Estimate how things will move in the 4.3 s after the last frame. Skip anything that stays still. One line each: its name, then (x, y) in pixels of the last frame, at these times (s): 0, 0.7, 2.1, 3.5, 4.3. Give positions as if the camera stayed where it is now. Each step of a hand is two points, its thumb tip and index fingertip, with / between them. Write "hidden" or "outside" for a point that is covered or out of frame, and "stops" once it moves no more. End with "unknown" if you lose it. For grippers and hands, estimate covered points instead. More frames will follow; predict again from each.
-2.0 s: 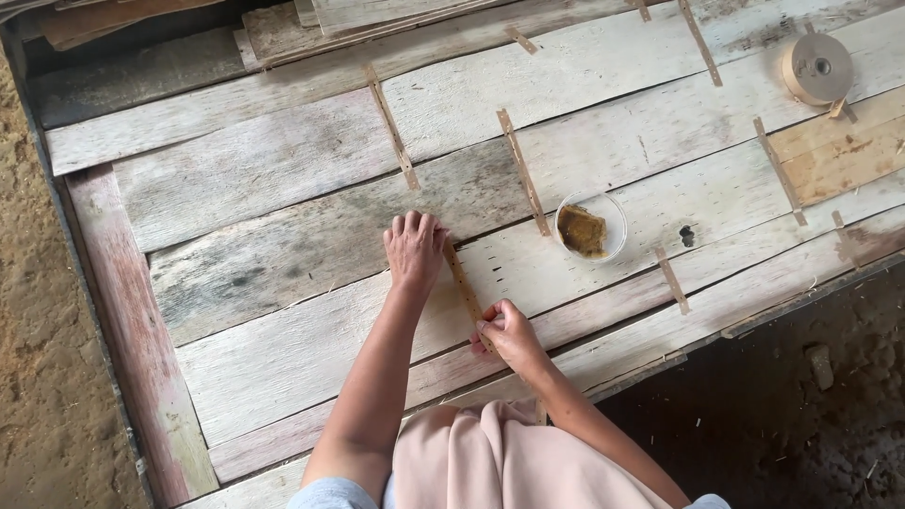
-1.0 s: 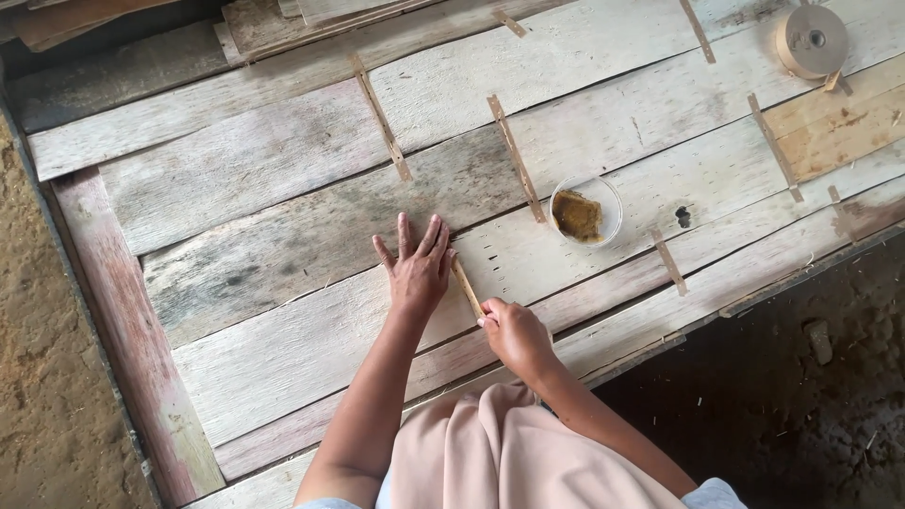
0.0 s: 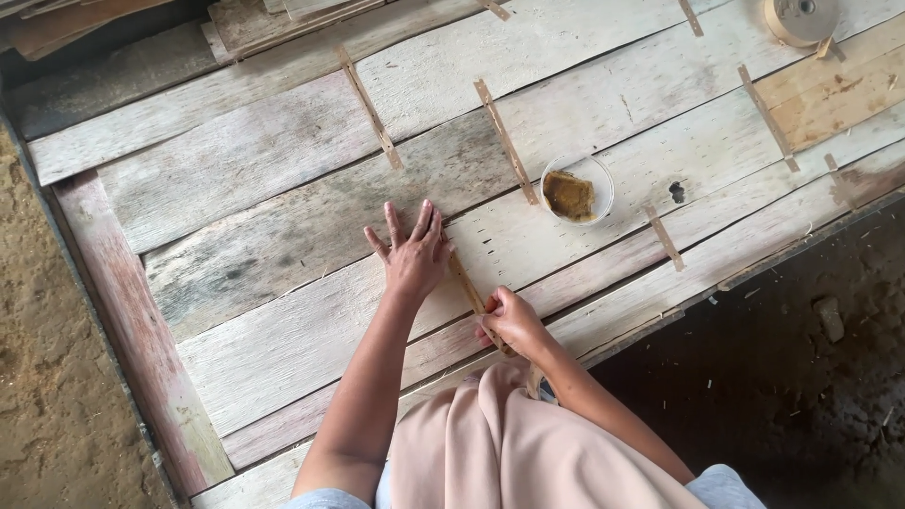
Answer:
brown paper tape strip: (465, 283) (468, 285) (482, 306) (494, 331) (501, 340)
left hand: (448, 252)/(439, 216) (463, 263)/(451, 233) (479, 293)/(459, 252) (472, 294)/(470, 259) (495, 319)/(478, 280)
right hand: (481, 319)/(487, 310) (478, 320)/(485, 311) (494, 328)/(495, 317) (514, 365)/(511, 357) (513, 365)/(515, 359)

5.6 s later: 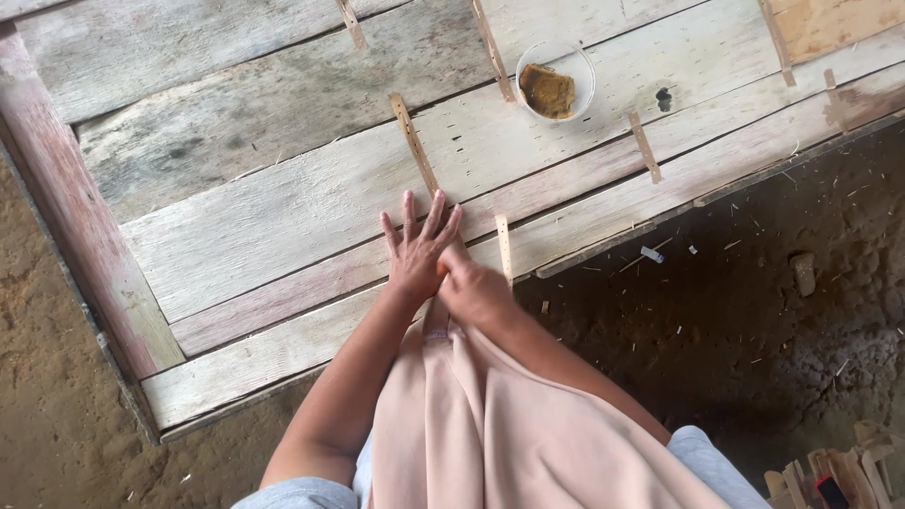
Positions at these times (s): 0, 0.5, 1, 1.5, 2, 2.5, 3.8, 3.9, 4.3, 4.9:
brown paper tape strip: (503, 247) (572, 177) (555, 171) (525, 112) (511, 89) (512, 103) (522, 156) (518, 165) (507, 174) (479, 203)
clear plastic cup with sponge: (554, 82) (554, 82) (554, 82) (554, 82) (554, 82) (554, 82) (554, 82) (554, 82) (554, 82) (536, 112)
left hand: (466, 260)/(457, 208) (465, 265)/(458, 207) (483, 282)/(457, 210) (481, 284)/(453, 210) (481, 274)/(454, 201) (482, 280)/(456, 206) (449, 218)/(430, 180) (434, 204)/(418, 169) (435, 57)/(408, 11) (505, 122)/(498, 112)
right hand: (483, 258)/(483, 253) (541, 199)/(533, 199) (448, 198)/(479, 149) (409, 136)/(447, 83) (390, 99)/(429, 46) (389, 104)/(422, 44) (474, 276)/(461, 219) (480, 263)/(468, 219) (482, 230)/(476, 203) (491, 214)/(483, 172)

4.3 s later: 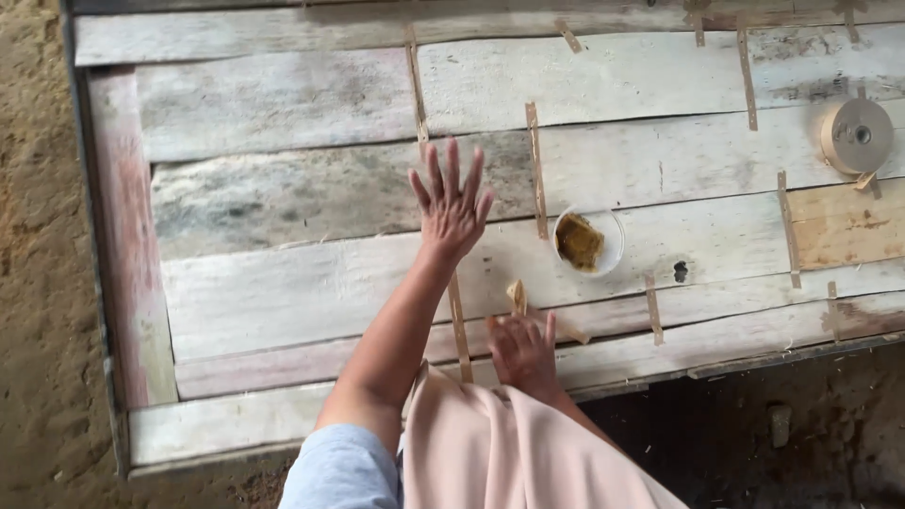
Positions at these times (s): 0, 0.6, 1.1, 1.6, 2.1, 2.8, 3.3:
brown paper tape strip: (523, 301) (493, 338) (472, 318) (477, 290) (557, 257) (702, 203) (677, 215)
clear plastic cup with sponge: (587, 242) (562, 258) (431, 284) (415, 277) (415, 277) hidden hidden
roll of brown paper tape: (855, 137) (855, 137) (855, 137) (855, 137) (855, 137) (826, 140) (760, 140)
left hand: (486, 190)/(474, 152) (532, 251)/(528, 239) (444, 277)/(435, 251) (457, 316)/(479, 315) (528, 279)/(551, 295) (694, 226)/(705, 243) (708, 226)/(714, 237)
right hand: (488, 344)/(489, 320) (502, 352)/(504, 311) (519, 295)/(504, 246) (536, 249)/(537, 202) (632, 217)/(664, 170) (726, 165)/(754, 133) (667, 168)/(699, 130)

